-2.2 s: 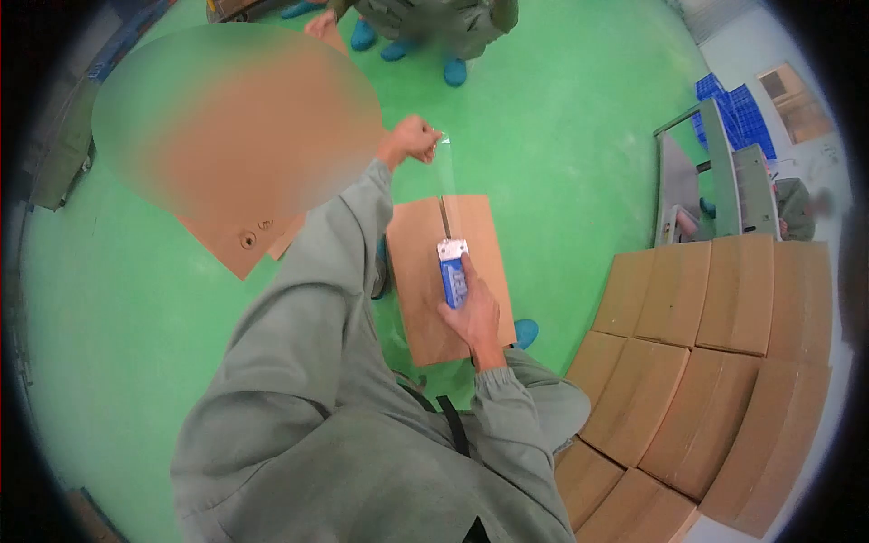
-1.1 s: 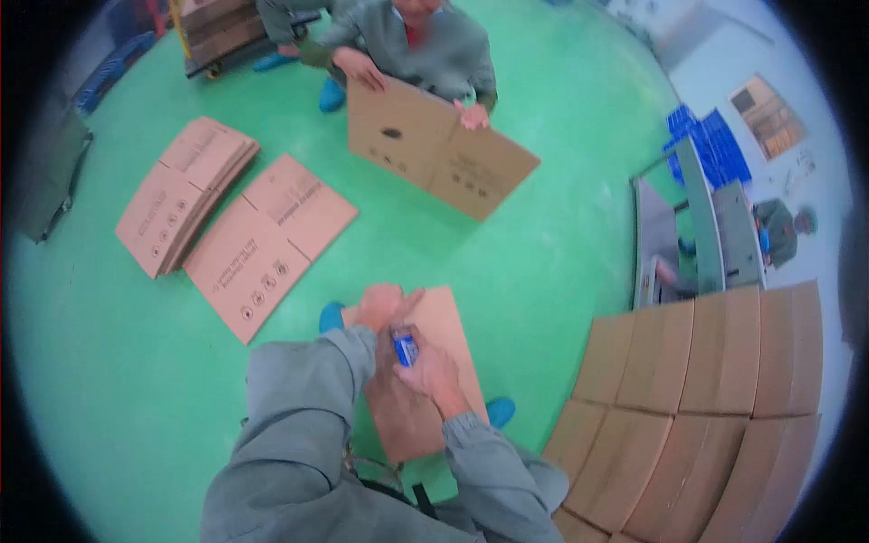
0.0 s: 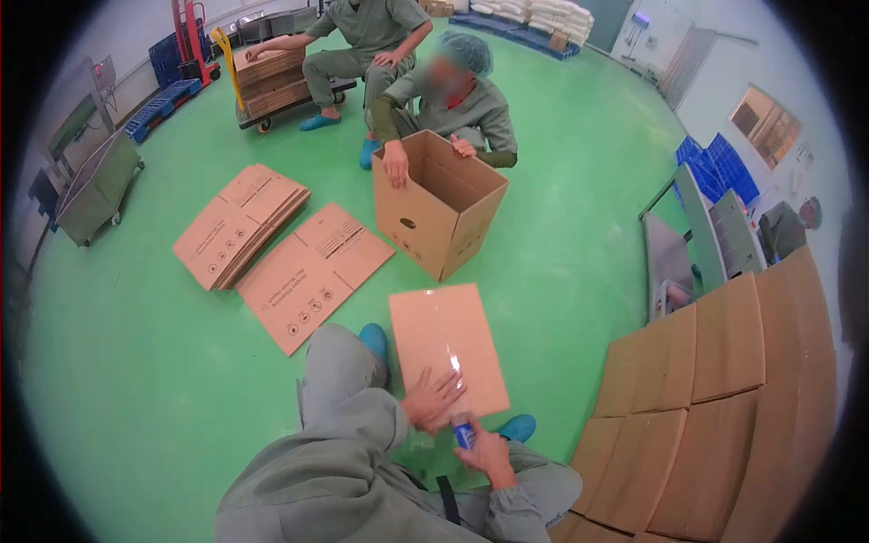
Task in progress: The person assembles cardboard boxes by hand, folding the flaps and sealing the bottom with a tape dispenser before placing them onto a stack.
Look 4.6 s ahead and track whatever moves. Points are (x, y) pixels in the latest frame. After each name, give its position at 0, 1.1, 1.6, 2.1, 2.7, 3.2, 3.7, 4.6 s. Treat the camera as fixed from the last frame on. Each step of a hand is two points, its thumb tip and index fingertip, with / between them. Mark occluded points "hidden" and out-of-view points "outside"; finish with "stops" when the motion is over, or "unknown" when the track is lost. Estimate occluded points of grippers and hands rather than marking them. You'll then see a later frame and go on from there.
blue tape dispenser: (464, 433) (457, 436) hidden hidden hidden hidden outside (493, 385)
brown cardboard box: (447, 353) (451, 340) (525, 314) hidden hidden hidden hidden hidden
brown cardboard box: (439, 206) (439, 206) (439, 206) (439, 206) (439, 206) (439, 206) (522, 382) (437, 370)
left hand: (433, 436)/(463, 386) (447, 293)/(433, 268) (485, 347)/(483, 264) unknown
right hand: (456, 451)/(472, 416) (447, 413)/(455, 405) (514, 440)/(526, 430) outside unknown

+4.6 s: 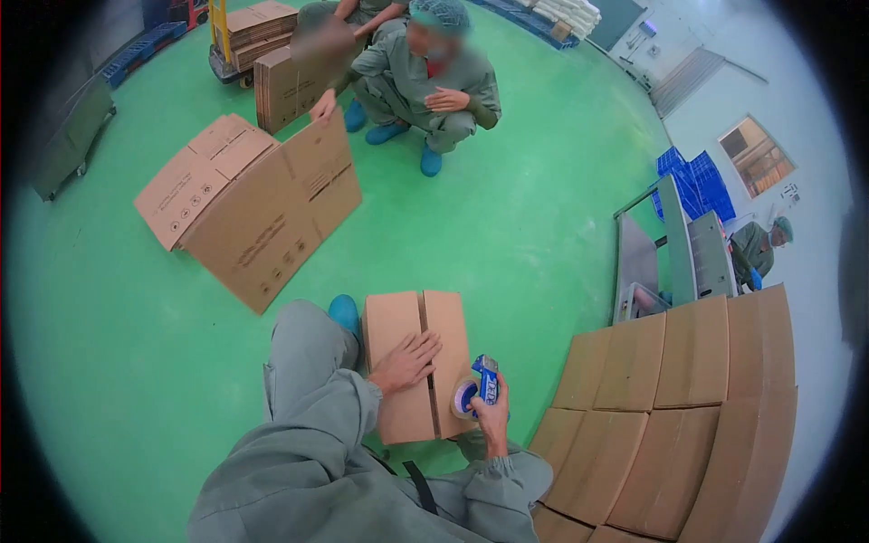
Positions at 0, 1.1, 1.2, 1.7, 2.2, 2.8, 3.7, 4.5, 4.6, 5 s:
blue tape dispenser: (479, 386) (449, 418) (448, 413) (441, 335) (439, 336) (446, 451) (439, 424) (469, 422) (474, 422) (489, 420)
brown cardboard box: (418, 364) (433, 361) (433, 361) (433, 361) (436, 363) (437, 369) (463, 320) (457, 335) (475, 338) (556, 356)
left hand: (434, 370)/(437, 345) (453, 381)/(448, 394) (448, 368)/(443, 379) (431, 258)/(426, 262) (451, 296)/(430, 306) (455, 357)/(455, 329) (440, 377)/(468, 365) (473, 275)/(457, 249) (507, 281)/(488, 261) (529, 332)/(515, 302)
right hand: (475, 399)/(495, 377) (439, 439)/(464, 404) (439, 433)/(465, 397) (433, 351)/(453, 325) (431, 351)/(450, 328) (440, 468)/(457, 440) (432, 433)/(443, 422) (432, 406)/(438, 400) (436, 398)/(445, 388) (481, 417)/(493, 418)

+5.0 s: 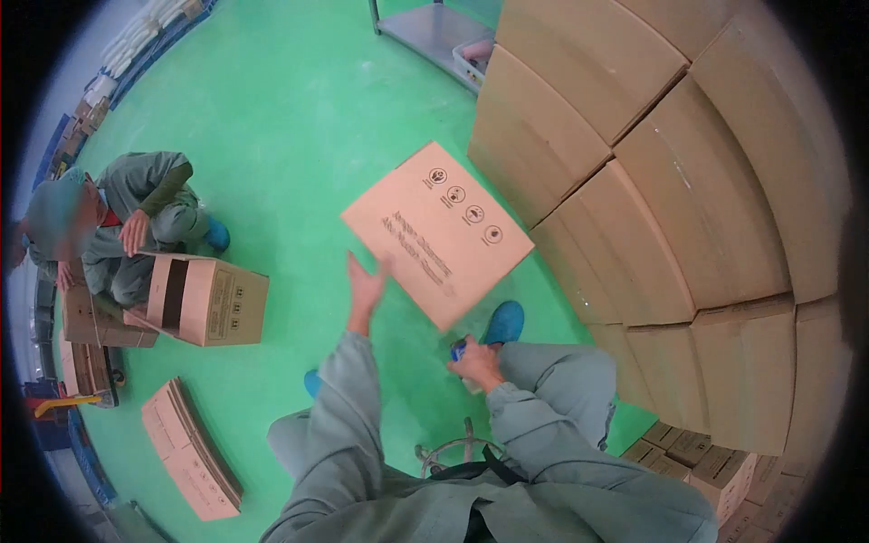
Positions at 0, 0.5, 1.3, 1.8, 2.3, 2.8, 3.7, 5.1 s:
blue tape dispenser: (462, 356) (458, 388) (433, 347) (376, 288) (375, 369) (371, 363) (388, 425) (318, 383)
brown cardboard box: (437, 235) (468, 193) stops
brown cardboard box: (204, 299) (204, 299) (320, 305) (388, 358) (372, 382) (371, 383) (344, 399) (352, 384)
left hand: (385, 260)/(350, 253) (458, 245)/(435, 234) (274, 399)/(273, 383) (399, 420)/(375, 418) (358, 389)/(329, 377) (338, 378)/(325, 356) (353, 391)/(366, 390) (290, 330)/(300, 349)
right hand: (448, 368)/(466, 344) (453, 401)/(463, 377) (426, 350)/(447, 321) (376, 306)/(376, 251) (386, 383)/(368, 347) (385, 378)/(362, 343) (406, 440)/(375, 405) (323, 399)/(315, 369)

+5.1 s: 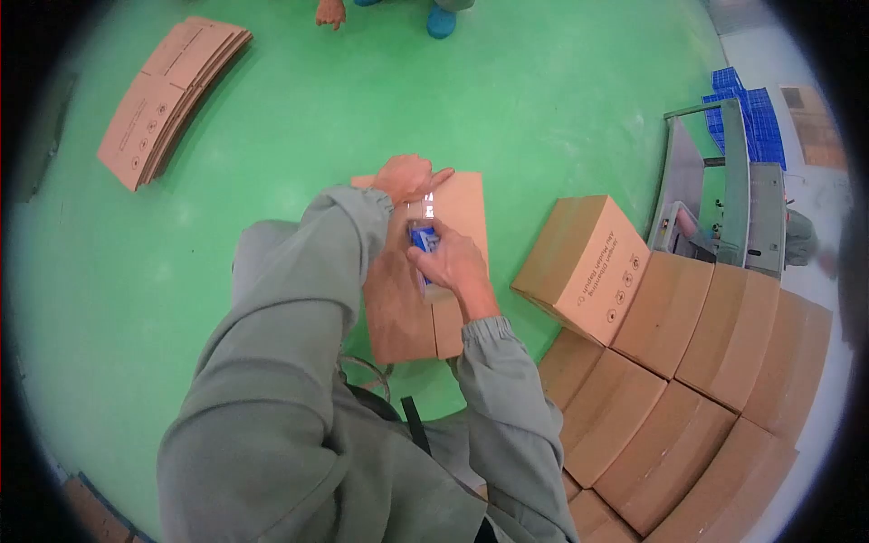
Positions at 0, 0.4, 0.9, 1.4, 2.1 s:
blue tape dispenser: (425, 240) (432, 360) (434, 353) (433, 303) (423, 314)
brown cardboard box: (424, 266) (425, 273) (429, 266) (433, 194) (436, 206)
left hand: (448, 173)/(417, 184) (449, 221)/(451, 190) (402, 355)/(442, 302) (408, 292)/(446, 229) (448, 123)/(414, 103)
right hand: (416, 258)/(431, 226) (423, 384)/(448, 345) (425, 372)/(448, 330) (419, 317)/(439, 301) (425, 292)/(435, 290)

